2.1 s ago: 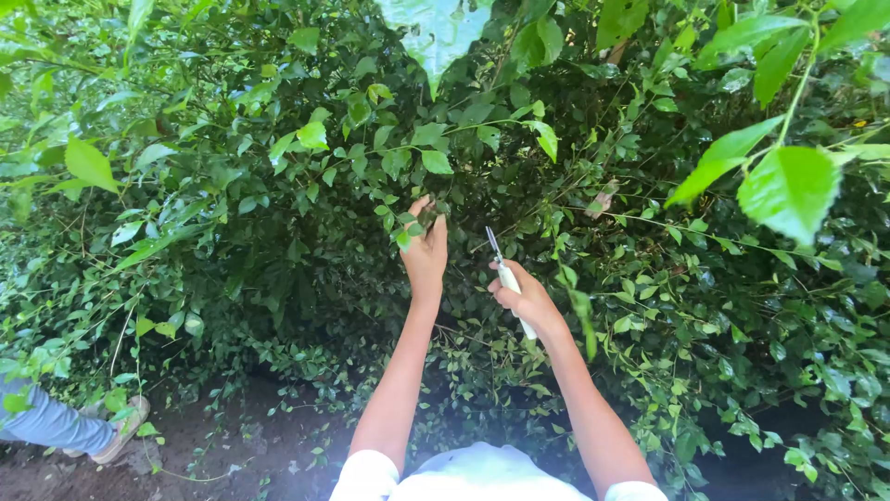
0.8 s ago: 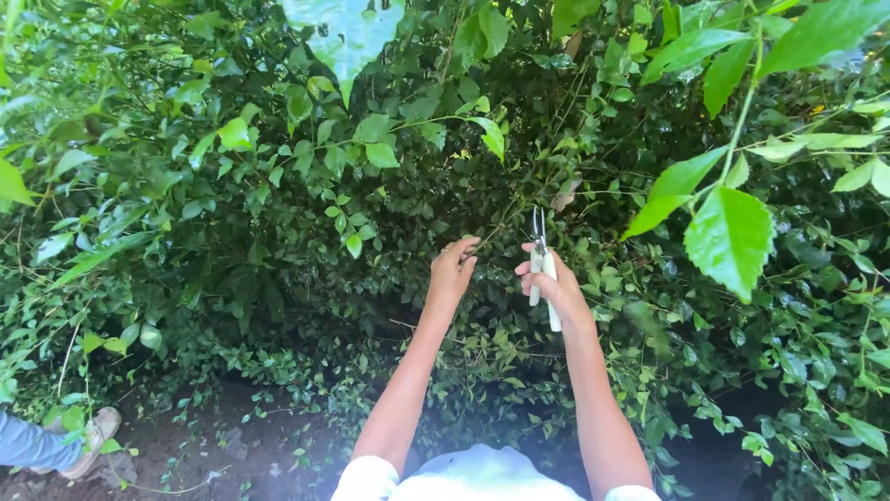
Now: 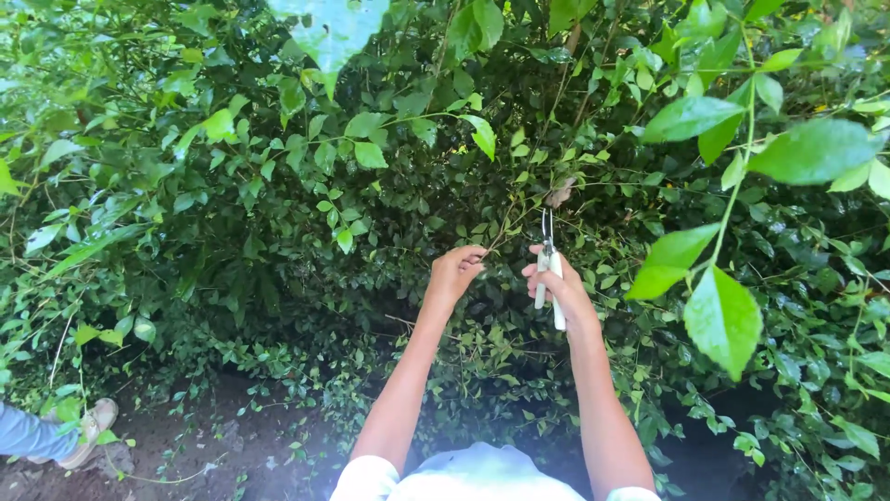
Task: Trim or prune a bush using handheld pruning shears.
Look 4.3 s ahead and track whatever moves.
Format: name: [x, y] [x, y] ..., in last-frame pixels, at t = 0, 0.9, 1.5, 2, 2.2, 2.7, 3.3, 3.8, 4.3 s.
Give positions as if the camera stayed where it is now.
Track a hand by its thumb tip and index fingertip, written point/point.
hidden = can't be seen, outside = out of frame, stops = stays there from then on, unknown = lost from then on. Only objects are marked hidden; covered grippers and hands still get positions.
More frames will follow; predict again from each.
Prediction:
white-handled pruning shears: [549, 264] [543, 269] [547, 281] [550, 283] [546, 277] [531, 275] [533, 273] [548, 262] [556, 258]
long thin leafy branch: [523, 213] [518, 202] [541, 212] [540, 206] [534, 201] [512, 193] [495, 184] [496, 179] [502, 179]
left hand: [480, 267]/[484, 251] [476, 246]/[477, 235] [500, 258]/[506, 247] [491, 253]/[496, 245] [480, 253]/[486, 245] [455, 256]/[466, 251] stops
right hand: [530, 279]/[529, 249] [525, 283]/[526, 249] [529, 291]/[530, 260] [532, 293]/[533, 263] [528, 287]/[528, 258] [512, 281]/[510, 258] [513, 277]/[507, 261] [531, 259]/[527, 248] [535, 262]/[532, 244]

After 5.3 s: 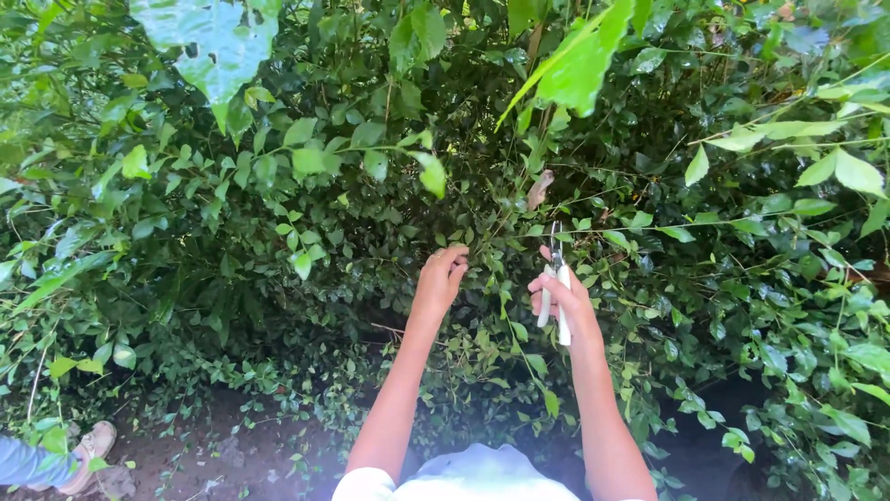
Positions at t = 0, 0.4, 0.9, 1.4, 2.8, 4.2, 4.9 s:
long thin leafy branch: [506, 213] [513, 214] [520, 209] [522, 223] [514, 229] stops
left hand: [465, 267]/[468, 252] [471, 270]/[475, 249] [466, 236]/[476, 217] [459, 248]/[467, 231] [411, 245]/[389, 217] [408, 224]/[405, 216] [413, 231]/[408, 223]
right hand: [540, 274]/[541, 254] [536, 271]/[535, 253] [539, 269]/[540, 243] [543, 268]/[536, 261] [554, 285]/[557, 260] [554, 283]/[552, 260] [554, 287]/[547, 285]

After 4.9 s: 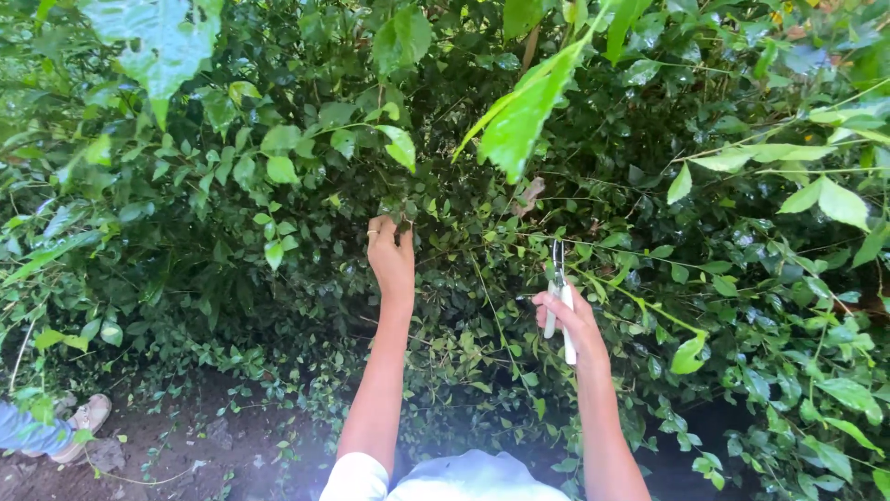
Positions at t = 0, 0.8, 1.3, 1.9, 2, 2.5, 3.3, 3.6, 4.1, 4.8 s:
white-handled pruning shears: [560, 295] [563, 301] [566, 303] [568, 308] [564, 309] [548, 305] [522, 309] stops
left hand: [407, 229]/[402, 221] [403, 231]/[406, 231] [406, 236]/[406, 240] [406, 249]/[407, 247] [407, 248]/[407, 249] [410, 250]/[408, 246] [411, 256]/[411, 241] [413, 260]/[419, 243] [413, 254]/[420, 246] [397, 235]/[395, 218]
right hand: [541, 295]/[536, 292] [546, 303]/[543, 282] [549, 304]/[547, 280] [551, 314]/[546, 287] [547, 312]/[542, 286] [529, 307]/[526, 282] [501, 309]/[505, 280] [499, 314]/[505, 285] stops

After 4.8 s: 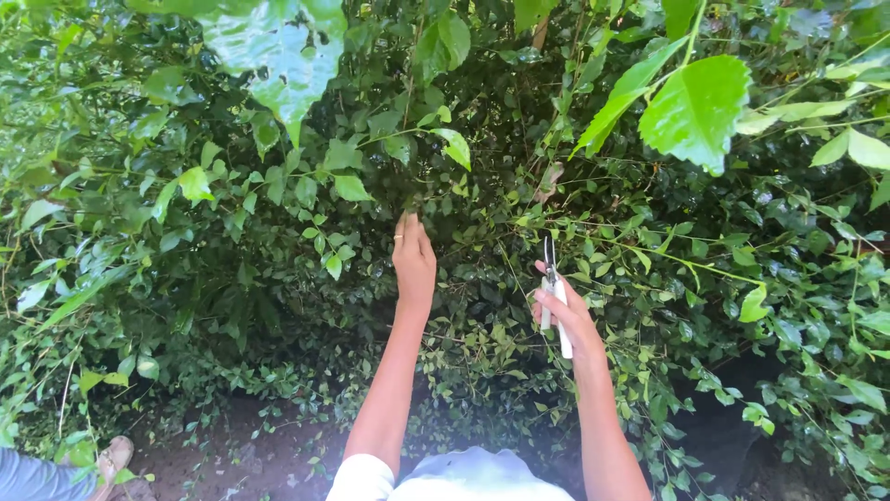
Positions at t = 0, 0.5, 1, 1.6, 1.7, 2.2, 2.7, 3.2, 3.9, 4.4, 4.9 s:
white-handled pruning shears: [553, 291] [560, 296] [578, 303] [610, 310] [611, 310] [622, 306] [639, 300] [640, 299] [609, 307] [601, 288] [602, 292]
long thin leafy branch: [528, 218] [528, 218] [544, 217] [555, 216] [557, 216] [555, 226] stops
left hand: [420, 228]/[417, 212] [477, 248]/[483, 229] [504, 253]/[511, 232] [505, 246]/[512, 230] [503, 246]/[511, 230] [494, 245]/[512, 226] [478, 249]/[504, 229] stops
right hand: [534, 294]/[536, 268] [540, 297]/[541, 271] [561, 302]/[563, 275] [589, 304]/[597, 278] [591, 304]/[598, 278] [603, 299]/[610, 276] [620, 292]/[627, 269] [623, 291]/[626, 271] [586, 300]/[595, 280] [582, 280]/[588, 262] [583, 284]/[588, 266]

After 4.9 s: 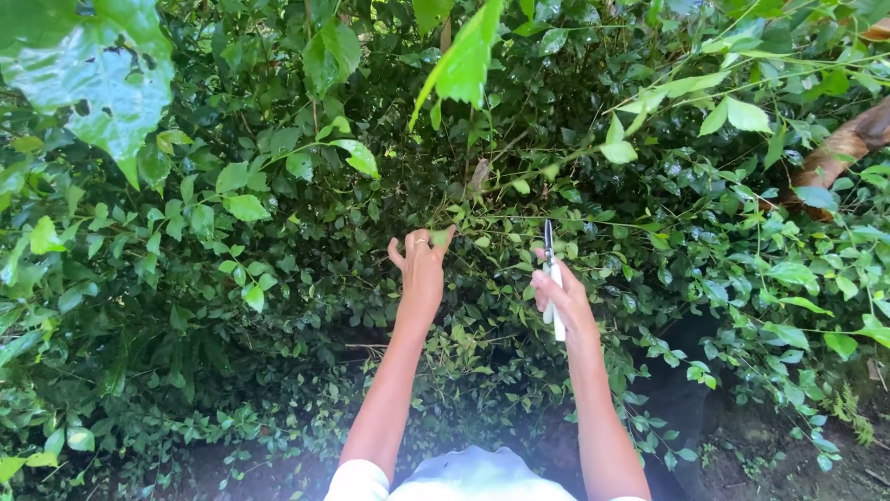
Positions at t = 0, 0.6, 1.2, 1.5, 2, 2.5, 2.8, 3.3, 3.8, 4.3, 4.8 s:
white-handled pruning shears: [552, 277] [553, 283] [553, 287] [555, 288] [551, 289] [555, 285] [559, 284] [559, 283] [564, 282] [569, 281] [573, 282]
long thin leafy branch: [494, 221] [484, 222] [491, 229] [493, 231] [488, 239] [465, 244] [465, 244] [469, 246] stops
left hand: [434, 252]/[452, 226] [436, 247]/[432, 246] [451, 247]/[448, 222] [439, 254]/[457, 217] [445, 238]/[468, 214] [408, 247]/[422, 219] [401, 259]/[408, 231] [405, 278]/[420, 223] [424, 262]/[433, 226] [459, 258]/[459, 231] [439, 240]/[431, 224]
right hand: [533, 273]/[536, 254] [534, 278]/[541, 259] [534, 284]/[540, 266] [535, 289]/[541, 267] [532, 286]/[536, 270] [535, 279]/[539, 267] [539, 279]/[537, 278] [538, 278]/[544, 258] [545, 276]/[553, 258] [554, 276]/[558, 255] [556, 275]/[552, 267]

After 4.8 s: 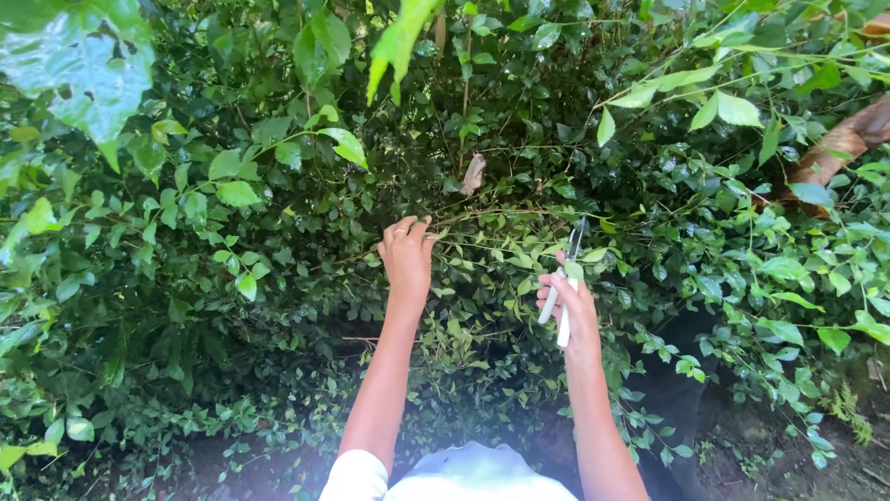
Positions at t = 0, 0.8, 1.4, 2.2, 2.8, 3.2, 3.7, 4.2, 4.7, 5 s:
white-handled pruning shears: [567, 280] [591, 286] [560, 292] [548, 276] [566, 283] [564, 286] [551, 268] [564, 259] [579, 278] [586, 268]
left hand: [436, 238]/[428, 221] [444, 239]/[434, 224] [444, 238]/[435, 223] [441, 258]/[441, 223] [447, 265]/[457, 235] [454, 272]/[463, 251] [452, 274]/[463, 254] [447, 271]/[463, 252] [451, 268]/[465, 248] [451, 267]/[463, 242]
right hand: [551, 272]/[547, 265] [570, 280]/[583, 252] [539, 288]/[558, 257] [527, 276]/[536, 251] [546, 278]/[558, 251] [542, 282]/[558, 256] [529, 266]/[542, 242] [543, 257]/[552, 243] [561, 268]/[553, 273] [568, 256]/[573, 250]

